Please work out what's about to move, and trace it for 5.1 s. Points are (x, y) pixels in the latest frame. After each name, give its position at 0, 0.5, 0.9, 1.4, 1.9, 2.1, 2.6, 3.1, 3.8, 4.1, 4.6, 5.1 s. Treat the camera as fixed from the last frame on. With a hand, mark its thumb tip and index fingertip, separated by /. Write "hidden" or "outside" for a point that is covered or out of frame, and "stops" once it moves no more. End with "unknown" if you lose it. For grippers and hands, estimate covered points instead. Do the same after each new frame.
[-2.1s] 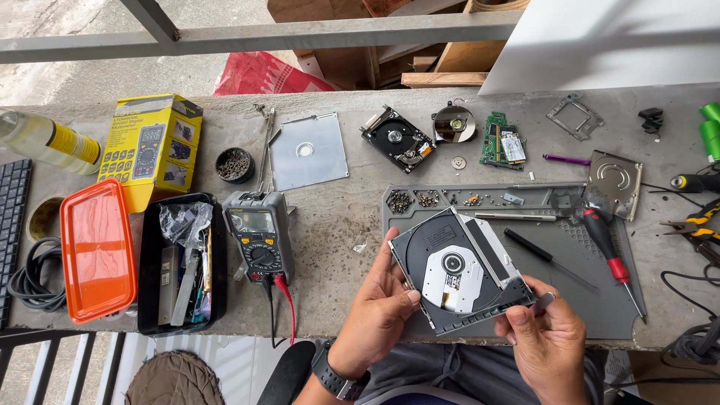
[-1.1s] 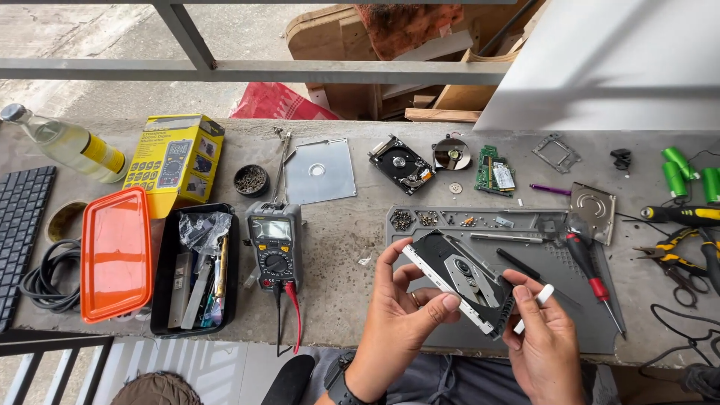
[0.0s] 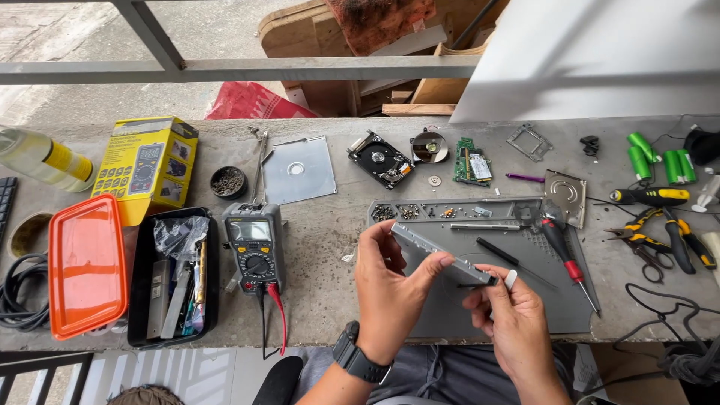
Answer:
slim laptop optical disc drive: (443, 256) (453, 243) (451, 240) (447, 244) (446, 251) (449, 254) (452, 267) (452, 264) (451, 265) (451, 268) (460, 265) (457, 281)
metal tweezers: (505, 285) (537, 288) (529, 269) (523, 260) (506, 236) (509, 236) (510, 234) (511, 241) (525, 272) (529, 275) (538, 263) (549, 264)
left hand: (447, 257)/(395, 227) (461, 231)/(406, 209) (412, 219)/(409, 200) (405, 224)/(404, 206) (411, 230)/(413, 204) (411, 229)/(413, 202) (415, 232)/(411, 207) (417, 235)/(418, 207) (417, 248)/(413, 224) (415, 255)/(413, 232) (426, 233)/(422, 209) (425, 241)/(420, 220)
right hand: (490, 278)/(476, 270) (500, 270)/(511, 250) (502, 253)/(506, 240) (499, 246)/(499, 232) (479, 235)/(480, 221) (478, 233)/(479, 221) (478, 233)/(481, 226) (480, 238)/(484, 233) (496, 264)/(492, 255) (505, 266)/(491, 260) (511, 262)/(512, 236) (516, 259)/(512, 244)

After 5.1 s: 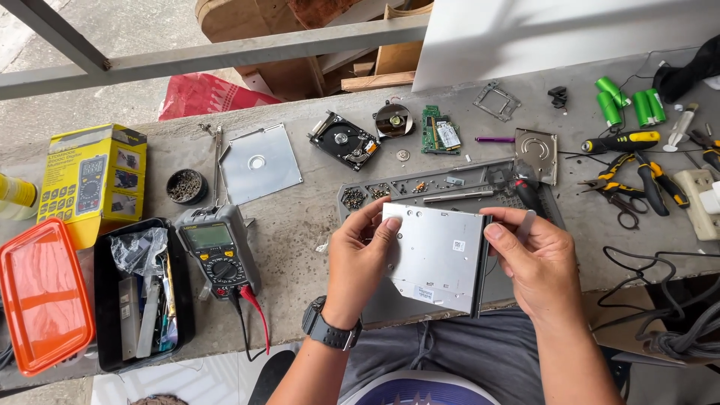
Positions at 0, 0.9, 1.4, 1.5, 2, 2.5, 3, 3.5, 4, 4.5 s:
slim laptop optical disc drive: (434, 258) (433, 267) (394, 251) (414, 253) (466, 244) (459, 248) (459, 247) (457, 248) (453, 246) (459, 243)
metal tweezers: (524, 228) (490, 229) (507, 257) (513, 252) (541, 231) (536, 239) (534, 244) (530, 243) (526, 249) (533, 241)
left hand: (396, 222)/(390, 200) (423, 266)/(403, 195) (335, 227)/(387, 217) (353, 226)/(397, 223) (405, 288)/(404, 272) (401, 286)/(399, 272) (399, 282)/(397, 271) (398, 278)/(398, 270) (391, 270)/(391, 265) (394, 272)/(398, 263)
right hand: (491, 228)/(486, 212) (437, 236)/(436, 213) (478, 246)/(475, 225) (487, 252)/(480, 220) (526, 228)/(523, 204) (519, 232)/(516, 207) (516, 238)/(513, 212) (513, 237)/(512, 208) (506, 244)/(512, 218) (513, 234)/(511, 209)

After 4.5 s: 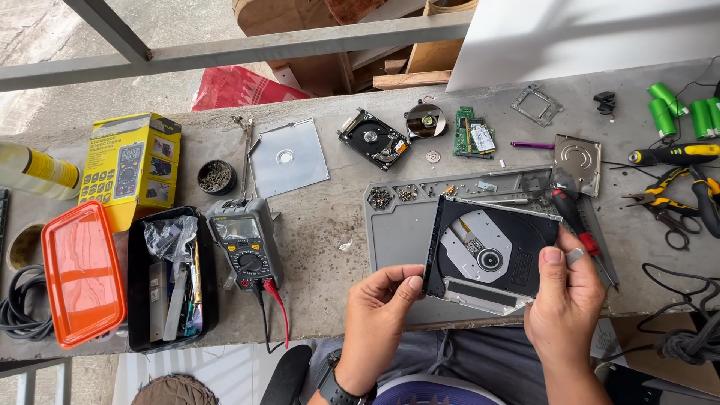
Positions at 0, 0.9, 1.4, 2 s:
metal tweezers: (573, 258) (575, 249) (550, 242) (550, 255)
left hand: (420, 279)/(424, 270) (425, 284)/(428, 277) (424, 283)/(429, 265) (412, 263)/(422, 277)
right hand: (552, 249)/(550, 222) (555, 242)/(551, 222) (530, 245)/(534, 208) (554, 218)/(517, 214)

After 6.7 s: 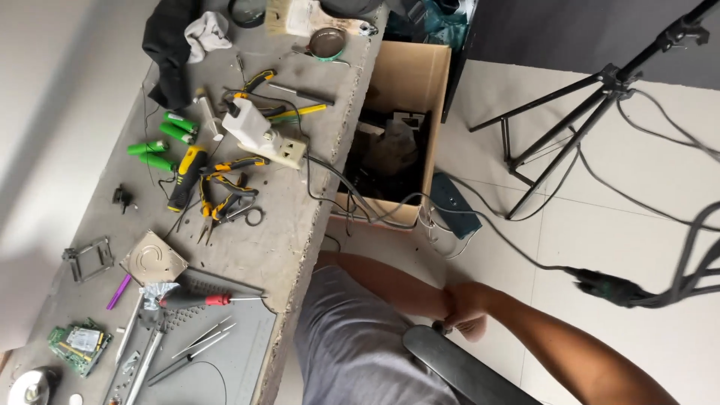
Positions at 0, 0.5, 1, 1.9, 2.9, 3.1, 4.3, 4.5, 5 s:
metal tweezers: (205, 339) (205, 339) (205, 339) (205, 339) (194, 346) (187, 339) outside outside outside
right hand: (445, 332)/(444, 301) (344, 334)/(346, 330) outside (260, 399)/(235, 372) (183, 357)/(168, 359) (181, 352)/(151, 356) outside outside outside

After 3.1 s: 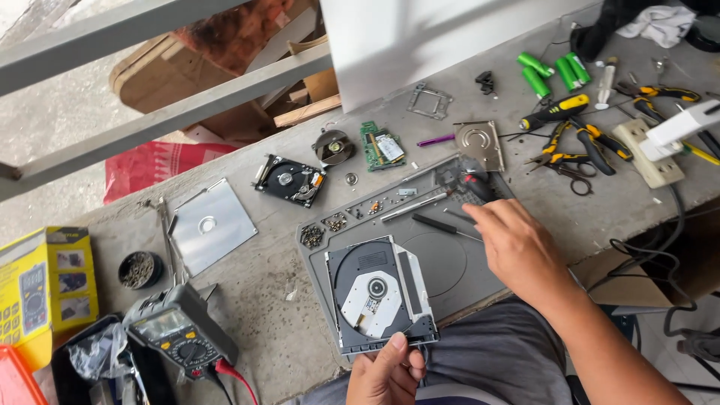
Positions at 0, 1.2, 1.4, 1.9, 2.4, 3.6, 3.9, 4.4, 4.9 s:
slim laptop optical disc drive: (378, 295) (383, 293) (382, 293) (389, 288) (384, 291) (394, 297) (380, 308) (367, 320) (396, 284)
metal tweezers: (461, 217) (480, 335) (481, 335) (500, 322) (495, 343) (496, 314) (503, 328) (504, 341) (495, 301)
left hand: (401, 334)/(411, 360) (415, 334)/(418, 331) (414, 335)/(413, 321) (414, 337)/(425, 353) (400, 342)/(408, 382) (406, 357)/(433, 360) (405, 347)/(423, 358) (402, 349)/(431, 345) (410, 320)/(419, 314)
right hand: (486, 226)/(466, 208) (458, 331)/(453, 327) (459, 329)/(452, 326) (473, 328)/(484, 322) (469, 349)/(478, 342) (477, 329)/(485, 316) (476, 337)/(483, 331) (476, 349)/(481, 340) (469, 314)/(475, 309)

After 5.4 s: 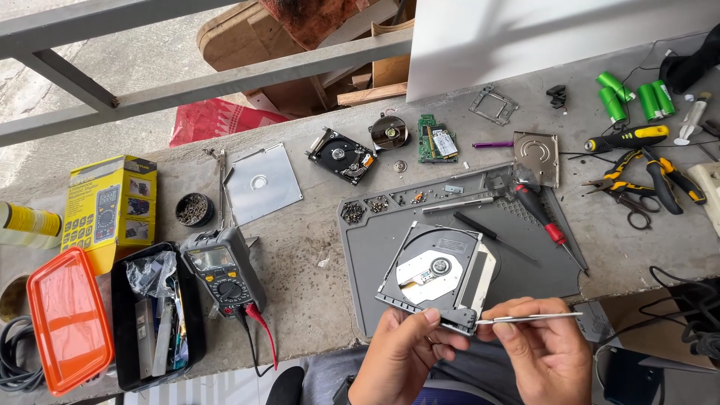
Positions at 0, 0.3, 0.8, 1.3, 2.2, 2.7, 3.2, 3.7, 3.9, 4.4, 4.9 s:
slim laptop optical disc drive: (439, 277) (453, 286) (456, 285) (457, 286) (420, 280) (421, 278) (432, 283) (443, 302) (442, 309) (444, 310) (438, 297)
metal tweezers: (529, 318) (523, 346) (503, 355) (497, 363) (519, 351) (510, 346) (528, 335) (560, 271) (530, 285) (527, 294) (523, 286)
left hand: (442, 312)/(458, 317) (432, 320)/(450, 329) (420, 319)/(445, 327) (420, 323)/(446, 325) (419, 341)/(428, 338) (418, 339)/(429, 334) (425, 337)/(427, 336) (420, 352)/(427, 324) (418, 356)/(417, 330) (421, 354)/(421, 335) (414, 325)/(415, 305)
right hand: (501, 324)/(510, 321) (487, 346)/(501, 343) (470, 349)/(476, 339) (461, 355)/(468, 344) (489, 343)/(498, 344) (478, 341)/(489, 340) (498, 337)/(507, 326) (542, 278)/(525, 274) (502, 293)/(496, 281) (503, 294)/(494, 284) (503, 298)/(493, 277)

